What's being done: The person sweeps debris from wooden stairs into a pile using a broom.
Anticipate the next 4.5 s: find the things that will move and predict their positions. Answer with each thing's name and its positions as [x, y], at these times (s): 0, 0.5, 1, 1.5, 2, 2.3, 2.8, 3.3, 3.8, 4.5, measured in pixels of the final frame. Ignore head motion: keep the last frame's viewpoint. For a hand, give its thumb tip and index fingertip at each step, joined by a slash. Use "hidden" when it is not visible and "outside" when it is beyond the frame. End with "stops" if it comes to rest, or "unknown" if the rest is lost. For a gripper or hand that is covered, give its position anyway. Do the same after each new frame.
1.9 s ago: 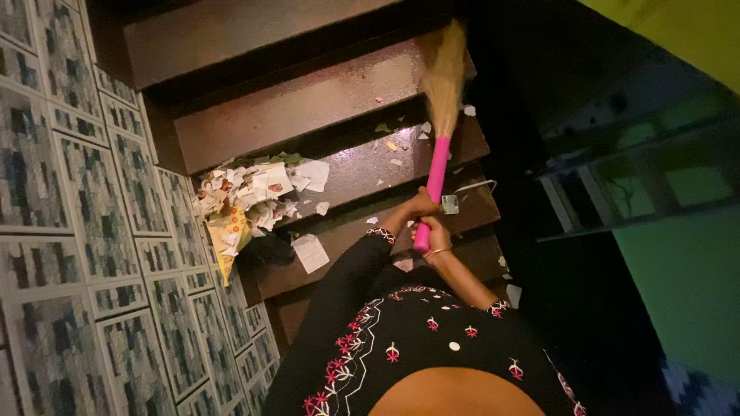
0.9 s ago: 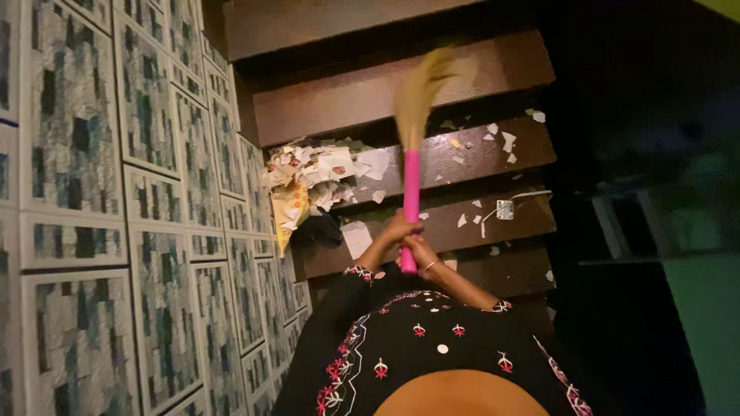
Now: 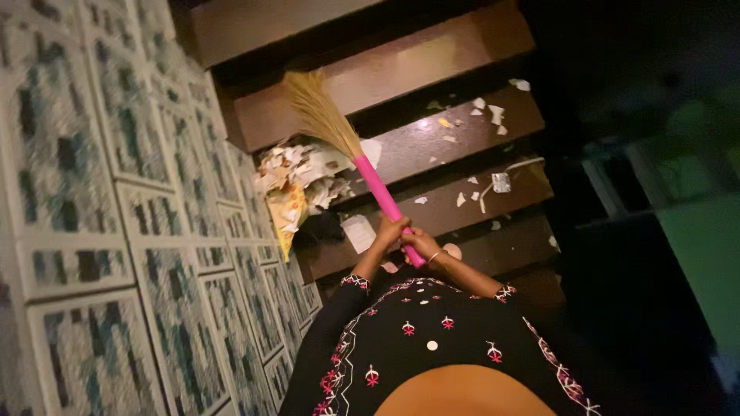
grass broom with pink handle: [363, 165] [427, 155] [425, 157] [474, 146] [479, 161] [455, 165] [433, 174] [459, 170] [485, 189] [417, 181]
left hand: [411, 215]/[404, 212] [441, 222]/[428, 213] [442, 225]/[422, 212] [468, 230]/[457, 209] [481, 219]/[474, 218] [480, 215]/[480, 220] [479, 218]/[485, 223] [524, 230]/[540, 234] [531, 232]/[532, 240] [469, 206]/[478, 210]
right hand: [400, 237]/[397, 236] [424, 234]/[422, 234] [421, 240]/[423, 240] [442, 244]/[452, 236] [452, 227]/[455, 222] [447, 231]/[456, 219] [459, 246]/[464, 235] [537, 270]/[540, 237] [511, 265]/[518, 253] [469, 236]/[471, 225]

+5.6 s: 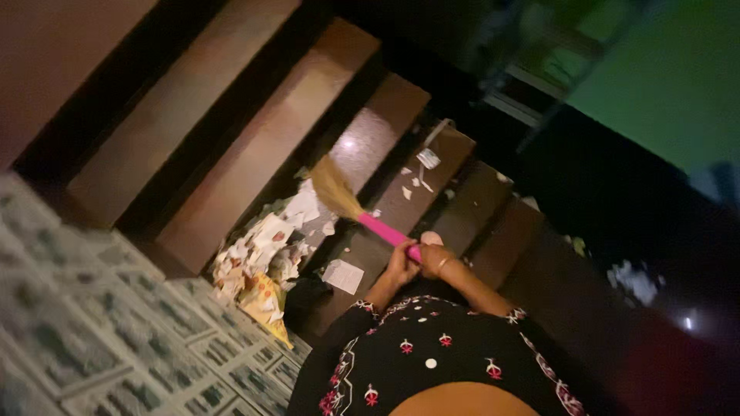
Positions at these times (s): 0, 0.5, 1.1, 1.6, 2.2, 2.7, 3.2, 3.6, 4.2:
grass broom with pink handle: [367, 220] [372, 217] [366, 227] [372, 223] [364, 225] [359, 231] [339, 262] [343, 275] [370, 276]
pile of paper scraps and leaves: [260, 252] [260, 252] [260, 252] [260, 252] [260, 252] [260, 252] [260, 252] [260, 252] [215, 266]
large peach and white paper sheet: [272, 235] [272, 235] [272, 235] [272, 235] [272, 235] [272, 235] [272, 235] [272, 235] [205, 264]
left hand: [416, 237]/[425, 237] [419, 236]/[422, 238] [418, 242]/[422, 244] [429, 241]/[436, 245] [429, 236]/[434, 239] [423, 240]/[431, 241] [400, 263]/[418, 258] [411, 278]/[436, 273] [475, 305]/[502, 302]
right hand: [424, 269]/[424, 254] [422, 276]/[422, 252] [423, 281]/[424, 255] [445, 275]/[443, 255] [443, 269]/[440, 244] [439, 276]/[434, 252] [441, 293]/[422, 266] [458, 297]/[436, 278] [521, 359]/[502, 304]

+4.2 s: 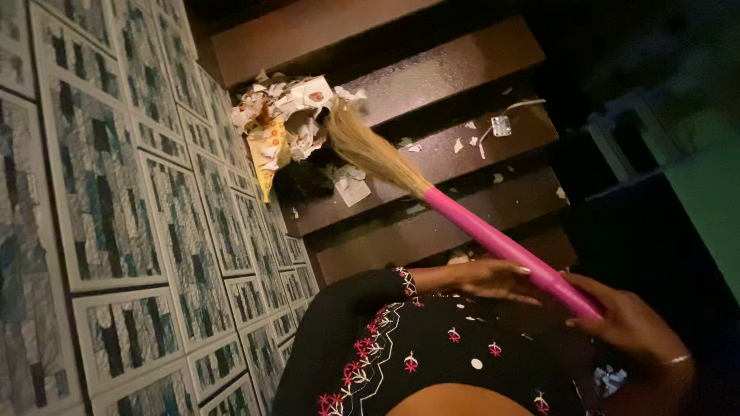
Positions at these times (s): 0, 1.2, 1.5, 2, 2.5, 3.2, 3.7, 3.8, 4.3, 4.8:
grass broom with pink handle: [437, 200] [401, 146] [401, 140] [405, 140] [420, 141] [485, 121] [405, 154] [399, 151] [389, 162] [402, 172]
pile of paper scraps and leaves: [289, 112] [256, 100] [260, 88] [277, 99] [277, 99] [277, 99] [277, 99] [277, 99] [262, 109] [275, 104]
large peach and white paper sheet: [310, 95] hidden hidden hidden [310, 94] [310, 94] [310, 94] [310, 94] [298, 99] [294, 94]
left hand: [526, 269]/[547, 278] [492, 201]/[489, 203] [487, 194]/[483, 195] [494, 199]/[491, 200] [501, 208]/[500, 212] [513, 196]/[513, 199] [457, 194]/[460, 200] [451, 196]/[456, 201] [444, 192]/[452, 197] [478, 222]/[480, 215]
right hand: [565, 324]/[565, 275] [507, 238]/[510, 213] [493, 234]/[490, 213] [504, 237]/[498, 213] [509, 247]/[513, 224] [487, 226]/[505, 207] [458, 235]/[459, 211] [457, 233]/[459, 209] [449, 233]/[446, 207] [507, 252]/[497, 222]

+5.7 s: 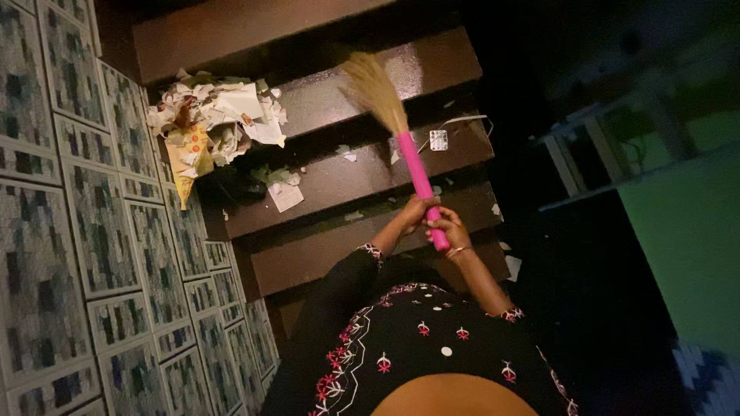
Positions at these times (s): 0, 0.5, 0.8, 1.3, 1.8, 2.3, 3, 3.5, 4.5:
grass broom with pink handle: [407, 147] [429, 134] [447, 129] [419, 134] [356, 142] [307, 150] [280, 174] [279, 193] [333, 192]
pile of paper scraps and leaves: [217, 116] [217, 116] [217, 116] [217, 116] [217, 116] [217, 116] [176, 82] [153, 81] [116, 117]
yellow wrapper: [188, 158] [188, 158] [188, 158] [188, 158] [188, 158] [188, 158] [109, 143] [89, 157] [91, 224]
large peach and white paper sheet: [249, 113] [249, 113] [249, 113] [249, 113] [249, 113] [249, 113] [197, 74] [188, 90] [151, 79]
left hand: [440, 197]/[436, 203] [451, 185]/[446, 190] [459, 183]/[449, 184] [430, 199]/[426, 207] [384, 201]/[384, 211] [346, 205]/[347, 212] [335, 209]/[336, 210] [350, 214]/[356, 216] [420, 266]/[437, 269]
right hand: [431, 223]/[436, 209] [435, 205]/[435, 195] [439, 197]/[442, 191] [409, 211]/[415, 204] [365, 218]/[367, 208] [327, 227]/[328, 216] [328, 239]/[323, 212] [361, 239]/[341, 209] [455, 292]/[437, 251]

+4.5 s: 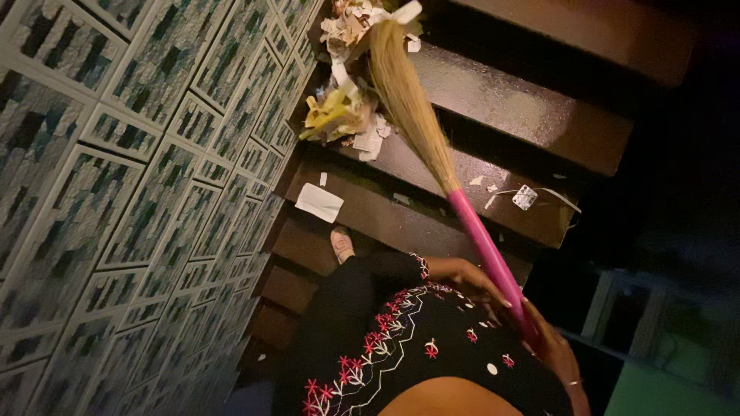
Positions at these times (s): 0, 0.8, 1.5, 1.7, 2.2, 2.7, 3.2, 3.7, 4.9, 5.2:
grass broom with pink handle: [457, 196] [425, 147] [428, 130] [444, 134] [420, 137] [454, 134] [477, 151] [465, 141] [453, 128] [458, 133]
pile of paper scraps and leaves: [356, 29] [394, 28] [444, 30] [461, 29] [463, 51] [485, 38] [533, 56] [535, 61] stops
yellow wrapper: [333, 113] [399, 127] stops
large peach and white paper sheet: [402, 15] [427, 21] [475, 61] [496, 67] [505, 85] [513, 81] [552, 102] [560, 110] stops
left hand: [506, 306]/[515, 318] [464, 241]/[468, 255] [447, 199]/[444, 203] [460, 210]/[455, 215] [454, 214]/[451, 214] [458, 208]/[452, 207] [465, 221]/[456, 219] [455, 196]/[451, 193] [438, 176]/[440, 181] [440, 185]/[439, 187]
right hand: [521, 347]/[530, 303] [458, 275]/[470, 240] [430, 222]/[436, 202] [440, 232]/[449, 211] [446, 240]/[448, 215] [441, 226]/[448, 210] [453, 233]/[458, 223] [537, 191]/[545, 175] [538, 136]/[549, 118] [539, 137]/[551, 120]

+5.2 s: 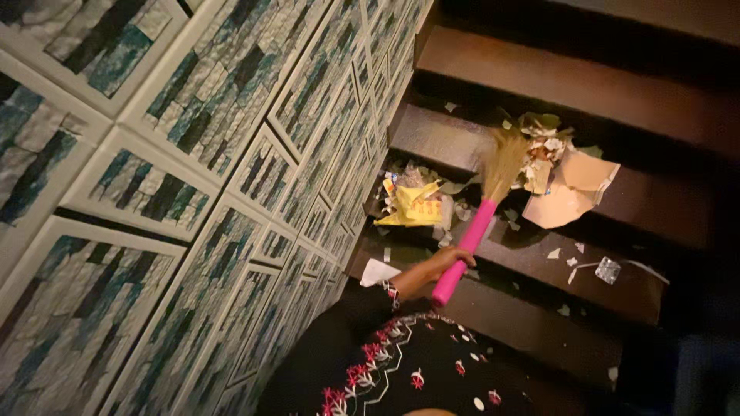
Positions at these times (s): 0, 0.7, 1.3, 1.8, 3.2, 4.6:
grass broom with pink handle: [487, 208] [497, 216] [532, 240] [536, 259] [565, 223] [582, 258]
pile of paper scraps and leaves: [543, 148] [543, 148] [605, 171] [642, 199] [714, 259] [714, 259]
large peach and white paper sheet: [572, 188] [572, 188] [631, 214] [651, 240] [682, 301] [682, 301]
left hand: [473, 258]/[473, 260] [477, 259]/[477, 260] [520, 295]/[515, 297] [507, 311]/[498, 291] [510, 284]/[517, 254] [523, 294]/[530, 273]
right hand: [568, 212]/[579, 194] [574, 224]/[590, 208] [501, 303]/[497, 298] [491, 310]/[482, 309] [485, 295]/[476, 288] [505, 291]/[496, 281]

